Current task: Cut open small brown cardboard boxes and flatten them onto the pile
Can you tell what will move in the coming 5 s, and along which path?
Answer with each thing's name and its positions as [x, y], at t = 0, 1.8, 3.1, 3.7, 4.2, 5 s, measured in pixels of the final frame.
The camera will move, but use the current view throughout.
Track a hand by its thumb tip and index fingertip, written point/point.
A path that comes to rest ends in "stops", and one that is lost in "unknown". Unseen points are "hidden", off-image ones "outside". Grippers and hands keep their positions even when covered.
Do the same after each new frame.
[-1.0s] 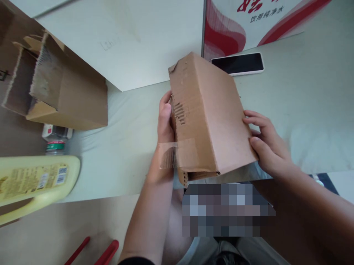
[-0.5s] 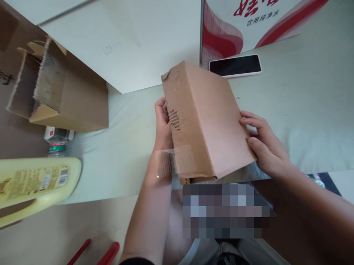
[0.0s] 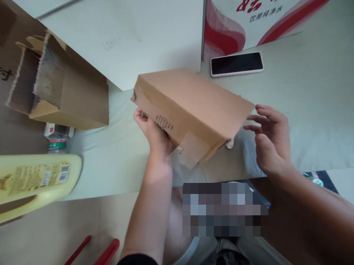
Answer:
small brown cardboard box with clear tape: [191, 114] [198, 97] [209, 85] [155, 87] [159, 83] [141, 79]
white utility knife: [230, 143] [230, 143] hidden [235, 129] [213, 151] [222, 133]
left hand: [150, 102]/[144, 106] [149, 96]/[160, 86] [169, 97]/[174, 104] [126, 106]/[123, 109] [131, 105]/[127, 108] [104, 108]/[97, 115]
right hand: [254, 136]/[254, 112] [257, 119]/[243, 102] [228, 130]/[249, 102] [229, 143]/[226, 139] [215, 153]/[207, 146] [227, 140]/[218, 132]

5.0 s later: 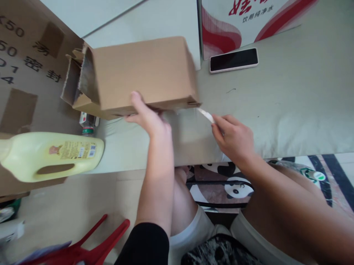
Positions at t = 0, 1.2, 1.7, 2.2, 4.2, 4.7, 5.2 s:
small brown cardboard box with clear tape: [147, 76] [193, 106] [207, 106] [190, 109] [208, 122] [274, 111] outside
white utility knife: [209, 118] [228, 101] stops
left hand: [121, 96]/[116, 104] [153, 97]/[169, 97] [163, 94]/[168, 102] [159, 109]/[168, 116] [163, 112]/[166, 110] [174, 108]/[177, 108] [166, 100]/[169, 103]
right hand: [214, 124]/[209, 119] [245, 119]/[236, 108] [215, 136]/[216, 120] unknown

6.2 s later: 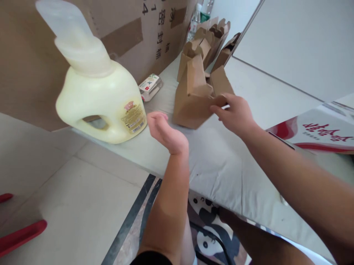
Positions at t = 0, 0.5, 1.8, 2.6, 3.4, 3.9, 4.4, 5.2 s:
small brown cardboard box with torn flaps: [200, 96] [263, 166] [280, 163] [245, 146] [245, 152] [251, 152] [249, 150] [268, 151]
white utility knife: [283, 199] [283, 199] [283, 199] [296, 175] [315, 176] [310, 176] [306, 180] [306, 175]
left hand: [157, 117]/[166, 122] [225, 112]/[234, 122] [265, 137]/[258, 150] [256, 138]/[246, 137] [258, 146]/[245, 142] [267, 149]/[252, 144] [268, 145]/[256, 141] [258, 133]/[253, 140]
right hand: [209, 108]/[215, 110] [293, 202]/[289, 198] [332, 208]/[319, 182] [297, 187]/[288, 180] [318, 187]/[307, 176] [311, 187]/[301, 174] [307, 189]/[295, 177] [288, 194]/[291, 173]

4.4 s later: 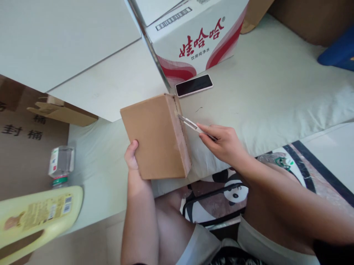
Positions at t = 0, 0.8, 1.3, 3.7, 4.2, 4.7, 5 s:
small brown cardboard box with torn flaps: [156, 137] [162, 127] [175, 122] [188, 164] [166, 137] [248, 35] outside
white utility knife: [195, 127] [204, 137] stops
left hand: [136, 139]/[143, 132] [123, 137]/[140, 135] [126, 141]/[144, 133] [140, 151]/[153, 156] [128, 136]/[136, 140] [115, 147]/[120, 143] [115, 146]/[119, 143]
right hand: [199, 136]/[192, 130] [189, 155]/[183, 132] [187, 145]/[192, 128] [207, 120]/[208, 123] [207, 133]/[209, 131] unknown

